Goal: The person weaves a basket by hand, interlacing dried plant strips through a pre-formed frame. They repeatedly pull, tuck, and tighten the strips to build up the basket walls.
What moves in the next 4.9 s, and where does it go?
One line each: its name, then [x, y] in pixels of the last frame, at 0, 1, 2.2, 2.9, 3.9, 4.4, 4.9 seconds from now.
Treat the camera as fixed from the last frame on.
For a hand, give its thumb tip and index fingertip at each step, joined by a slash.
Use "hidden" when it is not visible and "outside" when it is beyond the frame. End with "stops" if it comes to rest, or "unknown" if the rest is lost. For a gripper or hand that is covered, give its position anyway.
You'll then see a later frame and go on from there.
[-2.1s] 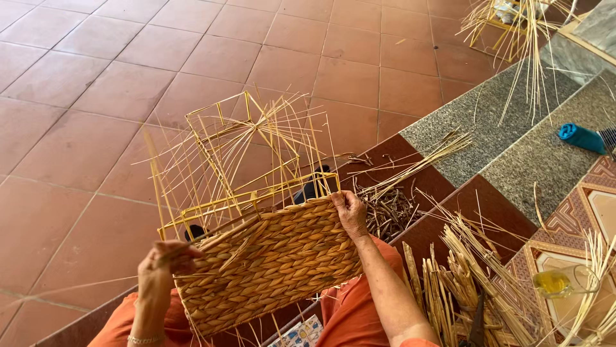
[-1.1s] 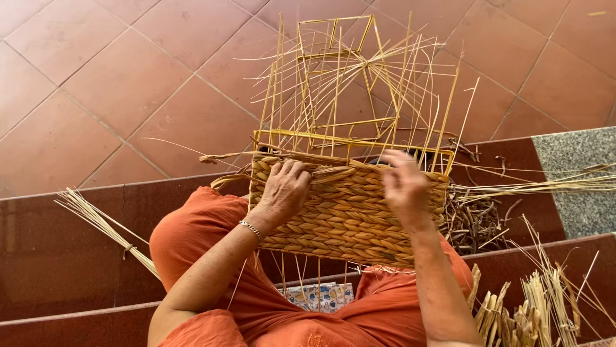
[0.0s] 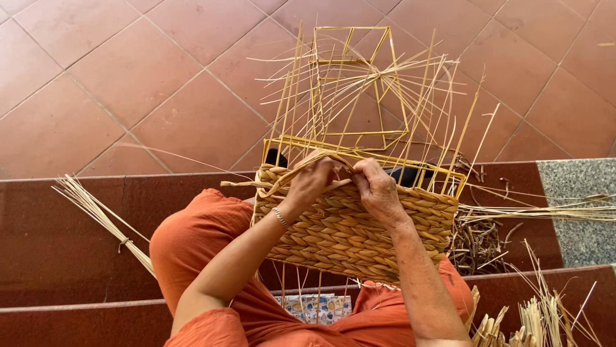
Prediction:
long dried plant strip: hidden hidden hidden hidden hidden [451, 340] [371, 316]
left hand: [328, 164]/[335, 174] [275, 188]/[282, 171] [271, 149]/[263, 164] [277, 159]/[269, 169] [206, 196]/[201, 187] [409, 278]/[416, 261] [340, 238]/[351, 240]
right hand: [353, 173]/[354, 171] [330, 170]/[334, 162] [453, 214]/[451, 210] [457, 206]/[451, 200] [473, 313]/[481, 316] [451, 282]/[443, 274] [346, 244]/[340, 244]

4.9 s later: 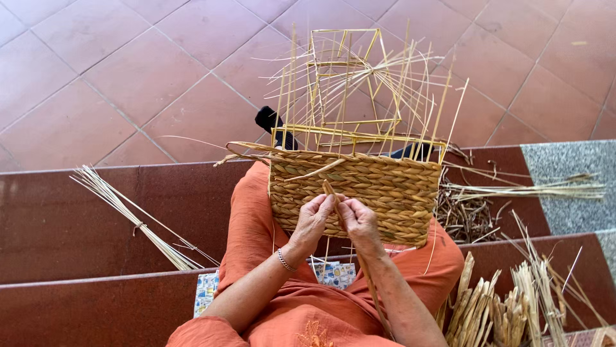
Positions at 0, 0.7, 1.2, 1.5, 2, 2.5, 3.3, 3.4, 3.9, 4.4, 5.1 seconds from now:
woven basket on yellow wire frame: [354, 191] [350, 184] [344, 175] [347, 179] [347, 179] [347, 178] [344, 179] [347, 179] [346, 177] [351, 178] [351, 174]
long dried plant strip: [364, 265] [86, 71] [238, 158] [233, 157] [234, 161] [217, 167] [229, 182] [230, 186] [206, 212] [270, 184] [225, 192]
left hand: [334, 197]/[343, 198] [136, 81]/[138, 76] [326, 146]/[320, 142] [329, 151]/[321, 146] [296, 177]/[299, 169] [276, 158]/[261, 172] [325, 120]/[323, 120] [307, 128]/[310, 134] [282, 145]/[287, 122] [247, 170]/[247, 165] [277, 182]/[273, 170]
right hand: [339, 205]/[334, 207] [332, 148]/[335, 140] [329, 149]/[332, 146] [332, 143]/[337, 142] [326, 138]/[322, 136] [331, 148]/[323, 143] [328, 145]/[325, 140] [326, 143]/[323, 136] [319, 148]/[321, 147] [322, 139]/[326, 140] [321, 133]/[317, 131]

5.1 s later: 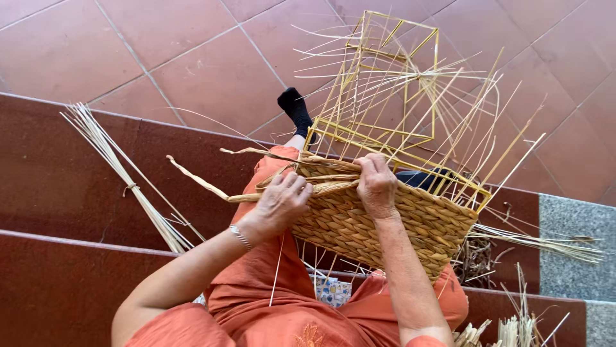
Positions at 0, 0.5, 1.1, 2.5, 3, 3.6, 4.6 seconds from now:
long dried plant strip: [245, 198] [246, 197] [242, 103] [246, 156] [248, 164] [240, 179] [239, 182]
left hand: [305, 203]/[305, 190] [300, 191]/[304, 183] [347, 157]/[353, 139] [302, 163]/[299, 157] [334, 152]/[338, 134] [312, 156]/[328, 160] [329, 146]/[324, 111]
right hand: [365, 160]/[362, 158] [357, 185]/[356, 164] [361, 172]/[358, 167] [348, 172]/[346, 158] [348, 162]/[347, 158] [343, 160]/[346, 156] [339, 166]/[341, 164]

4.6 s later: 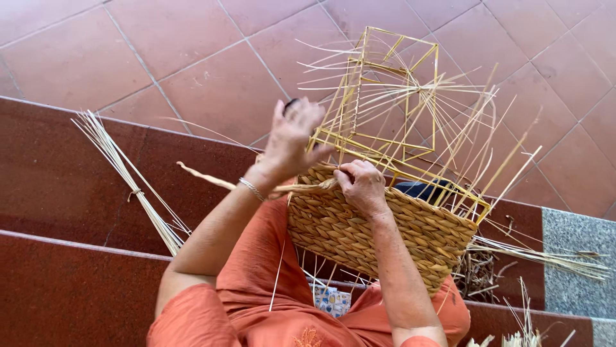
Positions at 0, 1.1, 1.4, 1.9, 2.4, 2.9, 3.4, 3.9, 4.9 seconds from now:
long dried plant strip: [241, 188] [231, 164] [241, 173] [245, 163] [261, 115] [215, 146] [253, 144] [230, 184] [237, 201]
left hand: [329, 152]/[323, 118] [184, 132]/[194, 98] [152, 137]/[172, 94] [295, 170]/[292, 166] [321, 165]/[321, 160] [322, 172]/[329, 173] [286, 156]/[290, 142] [303, 164]/[299, 166] [322, 175]/[320, 170]
right hand: [339, 172]/[341, 170] [342, 163]/[347, 162] [343, 164]/[352, 161] [338, 174]/[332, 160] [339, 170]/[337, 165] [335, 161]/[333, 155] [327, 166]/[326, 161] stops

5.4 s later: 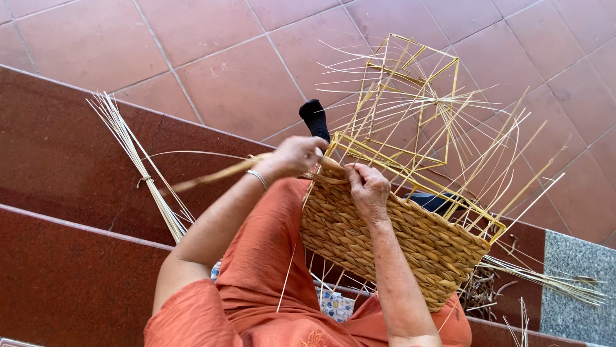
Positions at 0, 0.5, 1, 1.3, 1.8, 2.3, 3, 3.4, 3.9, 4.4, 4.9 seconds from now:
long dried plant strip: [250, 163] [297, 147] [284, 155] [306, 123] [357, 121] [276, 146] [284, 154] [255, 125] [359, 77] [350, 90] [387, 75]
left hand: [321, 161]/[322, 158] [323, 182]/[313, 172] [319, 161]/[316, 156] [329, 166]/[337, 161] [348, 137]/[348, 135] [312, 149]/[327, 154] [316, 168]/[310, 162] [313, 152]/[310, 149] [337, 136]/[335, 137] [324, 147]/[318, 143] [333, 156]/[341, 154]
right hand: [348, 170]/[349, 167] [353, 165]/[361, 158] [341, 180]/[342, 169] [348, 168]/[346, 162] [350, 167]/[348, 161] [340, 161]/[340, 160] [344, 154]/[349, 147] [332, 171]/[332, 156] [343, 155]/[345, 155] [338, 153]/[343, 145] [320, 163]/[333, 167]

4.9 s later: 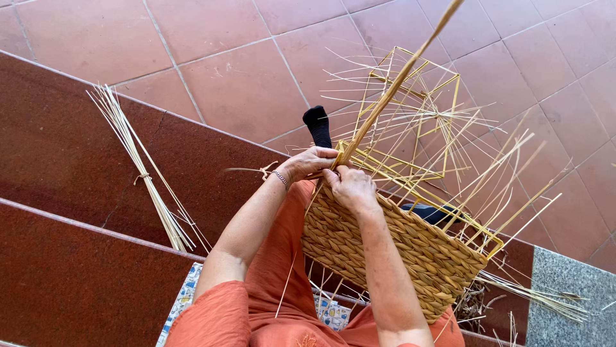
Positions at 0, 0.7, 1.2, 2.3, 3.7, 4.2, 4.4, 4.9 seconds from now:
woven basket on yellow wire frame: [393, 241] [393, 232] [394, 235] [394, 228] [393, 230] stops
long dried plant strip: [397, 85] [416, 177] [322, 142] [248, 98] [347, 81] [407, 232] [397, 241] [389, 246]
left hand: [338, 161]/[346, 160] [322, 152]/[321, 151] [294, 135]/[293, 127] [252, 86]/[265, 100] [352, 84]/[357, 90] [326, 179]/[329, 174] [322, 174]/[324, 177] [336, 183]/[340, 178]
right hand: [325, 168]/[338, 172] [402, 198]/[399, 194] [394, 207]/[389, 204] [379, 161]/[378, 164] [372, 142]/[357, 144] [373, 178]/[370, 165] [368, 189]/[364, 180] [367, 190]/[363, 186]

